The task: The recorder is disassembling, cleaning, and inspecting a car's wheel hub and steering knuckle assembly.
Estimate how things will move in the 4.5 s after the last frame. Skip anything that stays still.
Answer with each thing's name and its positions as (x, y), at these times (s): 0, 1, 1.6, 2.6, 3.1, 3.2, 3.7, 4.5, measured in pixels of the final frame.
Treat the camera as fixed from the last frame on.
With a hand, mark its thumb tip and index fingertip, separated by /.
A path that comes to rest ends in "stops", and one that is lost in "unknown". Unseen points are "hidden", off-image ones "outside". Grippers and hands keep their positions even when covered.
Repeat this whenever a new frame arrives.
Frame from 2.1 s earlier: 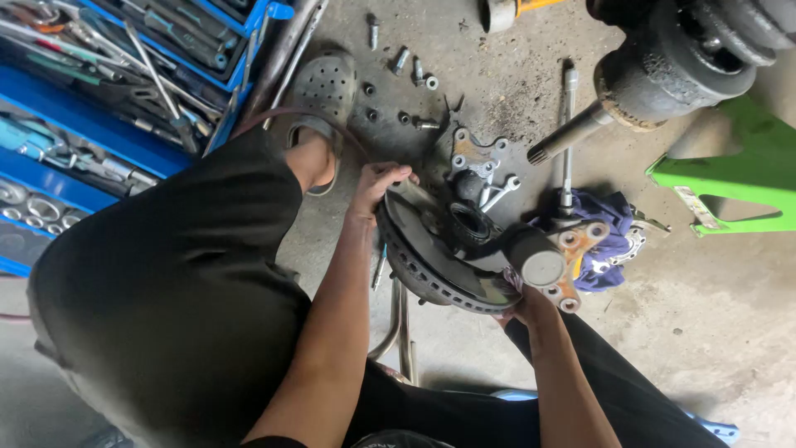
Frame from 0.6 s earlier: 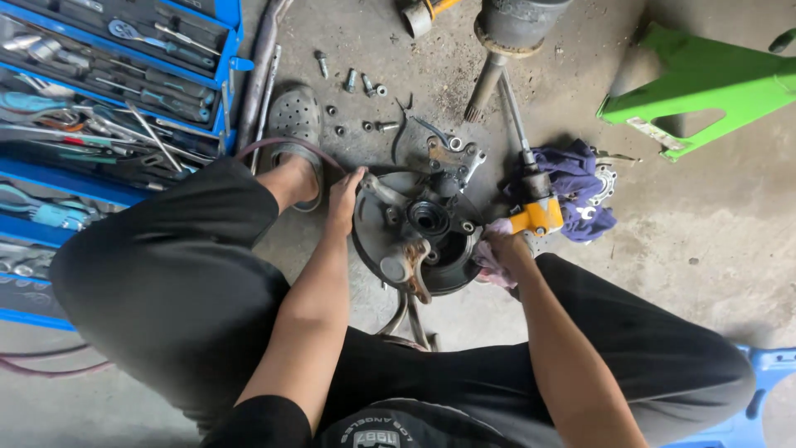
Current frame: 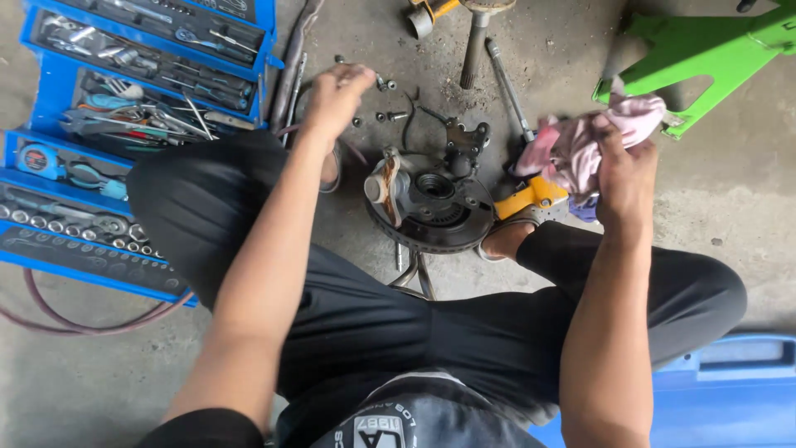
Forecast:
pink rag: (587, 143) (404, 154) (416, 150) (489, 160) (432, 170) (445, 168) (427, 169) (458, 160)
left hand: (370, 74)/(367, 72) (392, 189)/(418, 180) (426, 173)/(418, 194) (460, 212)/(471, 161) (448, 186)/(447, 180) (449, 186)/(441, 183) (424, 171)/(433, 163) (459, 228)/(463, 198)
right hand: (596, 126)/(590, 124) (432, 129)/(431, 139) (447, 129)/(442, 131) (525, 110)/(479, 115) (462, 145)/(447, 142) (456, 140)/(445, 139) (418, 180)/(421, 152) (483, 144)/(472, 141)

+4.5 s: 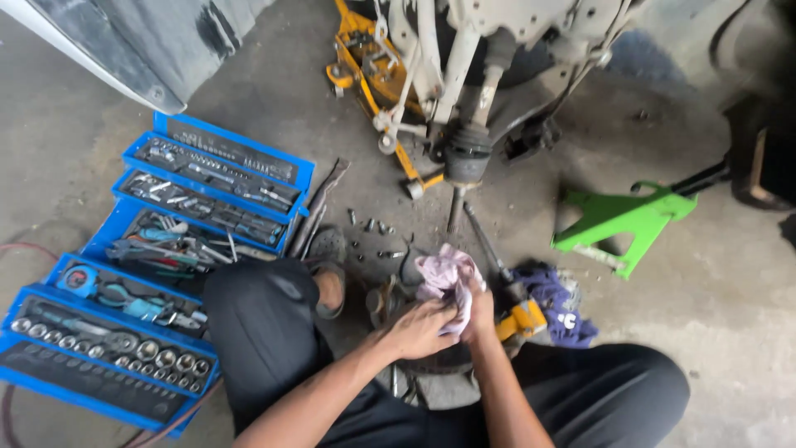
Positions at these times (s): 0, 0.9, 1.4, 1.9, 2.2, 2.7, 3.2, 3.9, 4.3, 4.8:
pink rag: (449, 281) (446, 288) (415, 286) (443, 254) (452, 277) (452, 263) (441, 312) (453, 308) (454, 292) (452, 284)
left hand: (453, 335)/(455, 310) (417, 260)/(420, 234) (419, 259)/(427, 227) (418, 259)/(428, 227) (455, 296)/(448, 248) (457, 299)/(443, 241) (432, 270)/(434, 248) (449, 321)/(452, 308) (454, 330)/(452, 297) (444, 326)/(442, 306)
right hand: (468, 271)/(459, 269) (495, 248)/(463, 248) (440, 243)/(425, 250) (485, 242)/(470, 218) (447, 276)/(443, 263) (468, 269)/(448, 256) (467, 270)/(448, 265) (463, 269)/(462, 270) (462, 272)/(456, 269) (445, 267)/(450, 266)

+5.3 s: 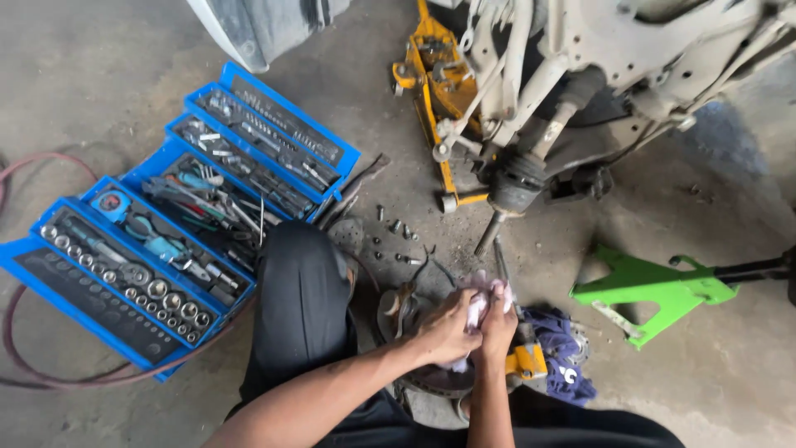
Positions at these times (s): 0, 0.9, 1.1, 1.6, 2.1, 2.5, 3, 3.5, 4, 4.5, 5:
pink rag: (480, 314) (471, 324) (465, 323) (499, 292) (504, 307) (496, 336) (457, 301) (442, 296) (464, 322) (462, 327) (373, 195)
left hand: (478, 340)/(467, 288) (470, 309)/(470, 293) (479, 309)/(473, 300) (496, 335)/(504, 309) (483, 341)/(502, 305) (472, 366)/(483, 317) (452, 281)/(460, 279) (429, 258)/(438, 263) (465, 298)/(463, 285) (473, 312)/(466, 287) (361, 160)/(348, 140)
right hand: (498, 292)/(486, 290) (492, 295)/(472, 289) (491, 297)/(474, 291) (496, 277)/(483, 263) (515, 312)/(502, 303) (500, 309)/(499, 312) (465, 311)/(457, 299) (470, 319)/(462, 304) (470, 318)/(452, 332) (471, 320)/(451, 336) (557, 324)/(541, 324)

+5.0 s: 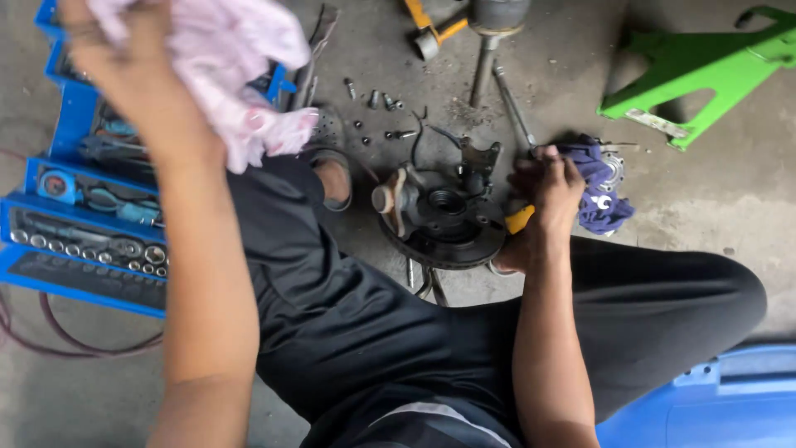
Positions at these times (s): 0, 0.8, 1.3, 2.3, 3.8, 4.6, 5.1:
steering knuckle and brake disc assembly: (442, 214) (431, 198) (429, 210) (421, 217) (415, 212) (427, 211) (440, 197)
pink rag: (230, 68) (276, 86) (282, 98) (363, 208) (412, 185) (413, 181) (417, 174)
left hand: (171, 17)/outside (247, 28)/(236, 16) (246, 35)/(238, 23) (343, 172)/(370, 181) (423, 185)/(412, 173) (424, 173)/(416, 168) (411, 172)/(431, 166)
right hand: (552, 148)/(534, 153) (410, 200)/(407, 169) (382, 165)/(388, 152) (371, 181)/(366, 177) (465, 160)/(457, 165) (469, 155)/(460, 161) (475, 159)/(453, 161)

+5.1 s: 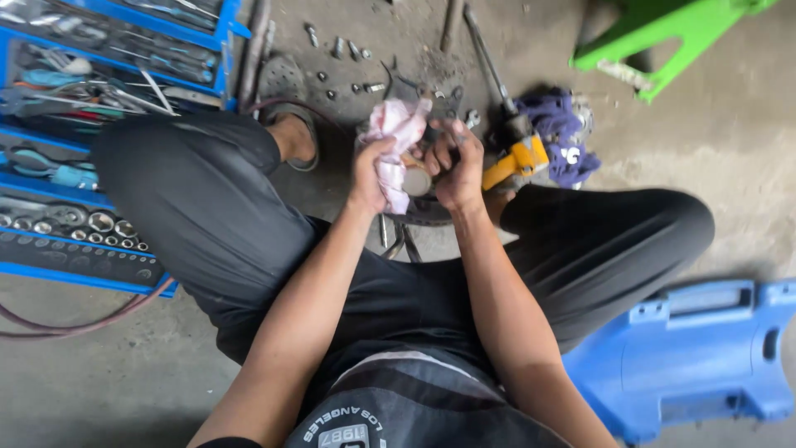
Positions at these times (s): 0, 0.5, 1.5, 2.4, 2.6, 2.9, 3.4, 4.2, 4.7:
steering knuckle and brake disc assembly: (420, 168) (423, 173) (406, 135) (413, 134) stops
pink rag: (394, 141) (399, 142) (371, 132) (368, 95) (364, 95) (342, 102) (319, 95) (352, 134) (356, 163)
left hand: (387, 138)/(410, 131) (385, 141)/(409, 128) (361, 137)/(371, 120) (361, 92)/(368, 83) (357, 89)/(356, 81) (335, 90)/(335, 84) (312, 78)/(293, 74) (311, 117)/(307, 119) (336, 135)/(335, 141)
right hand: (459, 124)/(434, 126) (460, 121)/(444, 138) (446, 102)/(428, 132) (429, 68)/(415, 92) (437, 73)/(418, 89) (481, 71)/(459, 69) (507, 79)/(497, 80) (378, 144)/(381, 120) (355, 161)/(362, 144)

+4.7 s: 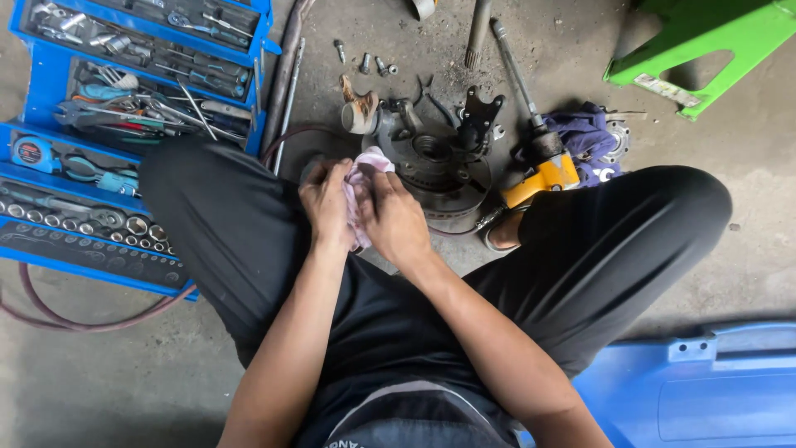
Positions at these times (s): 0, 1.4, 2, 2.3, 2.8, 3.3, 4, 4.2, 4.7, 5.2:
pink rag: (364, 189) (388, 193) (390, 202) (390, 206) (391, 211) (388, 215) (388, 217) (385, 215) (357, 175) (370, 162)
left hand: (346, 161)/(345, 167) (377, 176)/(372, 182) (380, 179)/(374, 184) (381, 182)/(377, 185) (380, 184)/(376, 187) (378, 187)/(375, 187) (382, 187)/(377, 187) (382, 188)/(376, 186) (356, 162)/(338, 143) (366, 155)/(344, 133)
right hand: (362, 188)/(371, 170) (389, 202)/(393, 185) (391, 205)/(395, 191) (393, 206)/(397, 192) (392, 205)/(396, 198) (393, 207)/(397, 200) (392, 208)/(397, 201) (393, 208)/(394, 199) (387, 207)/(383, 201) (392, 196)/(391, 196)

